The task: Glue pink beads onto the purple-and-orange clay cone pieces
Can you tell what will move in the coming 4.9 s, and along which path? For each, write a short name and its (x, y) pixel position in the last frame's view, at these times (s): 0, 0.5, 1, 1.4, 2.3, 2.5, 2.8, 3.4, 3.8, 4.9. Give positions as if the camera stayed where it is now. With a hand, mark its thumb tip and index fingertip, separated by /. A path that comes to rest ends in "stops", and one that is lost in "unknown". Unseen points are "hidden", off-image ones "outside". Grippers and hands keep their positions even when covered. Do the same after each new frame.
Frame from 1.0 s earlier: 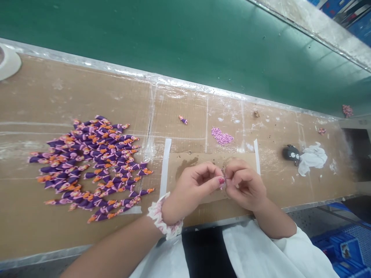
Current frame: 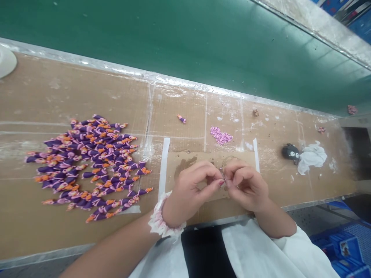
purple-and-orange clay cone piece: (223, 182) (201, 157) (214, 174) (219, 178) (213, 179) (213, 180) (215, 180) (214, 180) (214, 180) (211, 179)
left hand: (221, 179)/(222, 187) (211, 159)/(203, 150) (224, 173)/(213, 176) (226, 176)/(216, 182) (227, 184)/(212, 183) (228, 188)/(213, 185) (228, 187)/(216, 186) (228, 186)/(216, 187) (230, 186)/(215, 187) (222, 183)/(211, 183)
right hand: (227, 183)/(236, 190) (224, 183)/(223, 190) (230, 180)/(240, 194) (227, 183)/(237, 197) (226, 186)/(234, 202) (225, 187)/(234, 203) (227, 189)/(238, 202) (226, 186)/(236, 203) (226, 188)/(235, 207) (225, 187)/(229, 193)

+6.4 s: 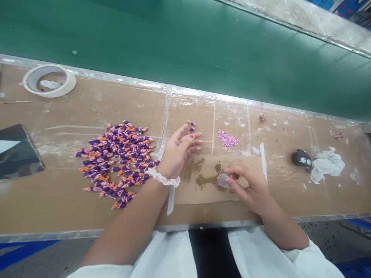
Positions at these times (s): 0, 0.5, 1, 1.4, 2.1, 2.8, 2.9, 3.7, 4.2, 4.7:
purple-and-orange clay cone piece: hidden hidden hidden (200, 149) (206, 154) (221, 169) stops
left hand: (196, 136)/(192, 126) (149, 140)/(149, 135) (149, 136)/(151, 134) (205, 152)/(204, 155) (213, 157)/(210, 156) (229, 173)/(223, 177) (228, 172)/(223, 178) (228, 171)/(223, 176) (226, 170)/(225, 175) (225, 167)/(223, 176)
right hand: (227, 179)/(225, 175) (228, 177)/(225, 177) (232, 174)/(228, 174) (238, 152)/(232, 153) (234, 149)/(231, 153) (228, 168)/(227, 171) (227, 169)/(226, 172) (228, 171)/(224, 171) stops

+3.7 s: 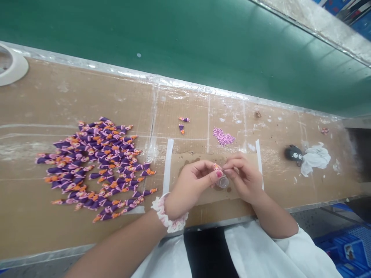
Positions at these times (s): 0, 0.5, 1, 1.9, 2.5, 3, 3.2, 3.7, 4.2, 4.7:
purple-and-orange clay cone piece: (218, 170) (218, 169) (218, 169) (220, 172) (222, 176) (201, 153) (200, 154) (220, 171) (224, 176) (224, 180)
thin wooden glue pick: hidden hidden hidden (225, 175) (227, 178) (228, 176) (229, 175) (230, 173) (230, 179) (229, 182)
left hand: (227, 172)/(222, 177) (225, 171)/(224, 176) (223, 168)/(221, 178) (223, 174)/(222, 182) (223, 175)/(222, 183) (210, 154)/(204, 160) (210, 153)/(205, 159) (229, 171)/(222, 176) (230, 174)/(222, 180) (232, 179)/(221, 184)
right hand: (226, 171)/(223, 172) (225, 173)/(221, 172) (226, 175)/(222, 172) (227, 179)/(233, 185) (230, 181)/(237, 182) (227, 184)/(227, 191) (227, 184)/(227, 191) (233, 180)/(243, 191) (229, 183)/(239, 193) (230, 185)/(238, 199)

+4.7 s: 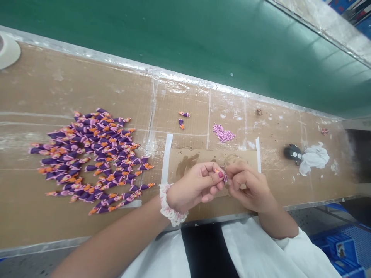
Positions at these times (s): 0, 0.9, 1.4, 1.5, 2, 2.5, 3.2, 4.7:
purple-and-orange clay cone piece: (223, 176) (185, 137) (169, 106) stops
purple-and-orange clay cone piece: hidden hidden hidden hidden hidden (189, 149) (204, 161) (198, 151)
thin wooden glue pick: (228, 178) (234, 167) (231, 167) (232, 167) (231, 166) (231, 162) (233, 144) hidden
left hand: (231, 175)/(219, 181) (194, 137)/(188, 137) (164, 136)/(168, 131) (141, 140)/(145, 136) (136, 141)/(136, 144) (191, 146)/(190, 146) (210, 158)/(210, 154) (203, 149)/(198, 146)
right hand: (229, 182)/(237, 195) (240, 172)/(241, 178) (238, 173)/(239, 177) (237, 173)/(239, 177) (237, 169)/(238, 173) (234, 169)/(235, 163) (239, 151)/(232, 145) (226, 138)/(222, 138)

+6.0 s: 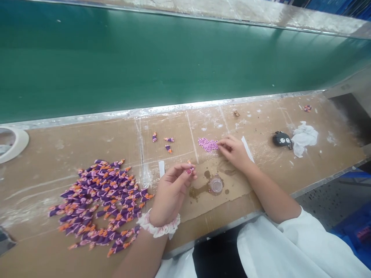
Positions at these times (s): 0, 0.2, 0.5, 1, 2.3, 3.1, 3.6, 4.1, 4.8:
purple-and-orange clay cone piece: (191, 168) (190, 168) (191, 168) (192, 169) (194, 168) (206, 175) (207, 178) (205, 178) (207, 181)
left hand: (195, 169)/(191, 169) (195, 169)/(191, 168) (196, 170)/(192, 169) (196, 169)/(192, 168) (199, 171)/(195, 169) (210, 178)/(212, 180) (211, 179)/(211, 186) (210, 178)/(211, 186) (210, 182)/(213, 188)
right hand: (219, 146)/(216, 147) (216, 150)/(213, 151) (214, 149)/(213, 153) (218, 147)/(215, 149) (214, 149)/(213, 154) (213, 176)/(208, 178) (213, 180)/(207, 180) (211, 181)/(204, 181) (213, 182)/(209, 187)

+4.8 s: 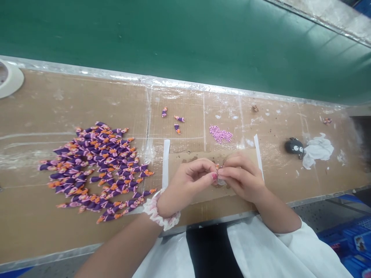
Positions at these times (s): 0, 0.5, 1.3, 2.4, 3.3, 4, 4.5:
purple-and-orange clay cone piece: (217, 171) (218, 173) (216, 165) (215, 170) (220, 179) stops
thin wooden glue pick: hidden (221, 173) (225, 170) (226, 166) (226, 182) (225, 179) hidden
left hand: (220, 174)/(221, 180) (215, 173)/(218, 179) (214, 171)/(219, 172) (220, 170)/(214, 166) (228, 182)/(218, 178) (225, 179)/(216, 176) (225, 180)/(216, 177)
right hand: (223, 175)/(220, 179) (221, 178)/(235, 185) (228, 177)/(240, 184) (232, 175)/(245, 188) (228, 184)/(238, 201) (228, 181)/(239, 199) (228, 181)/(238, 200)

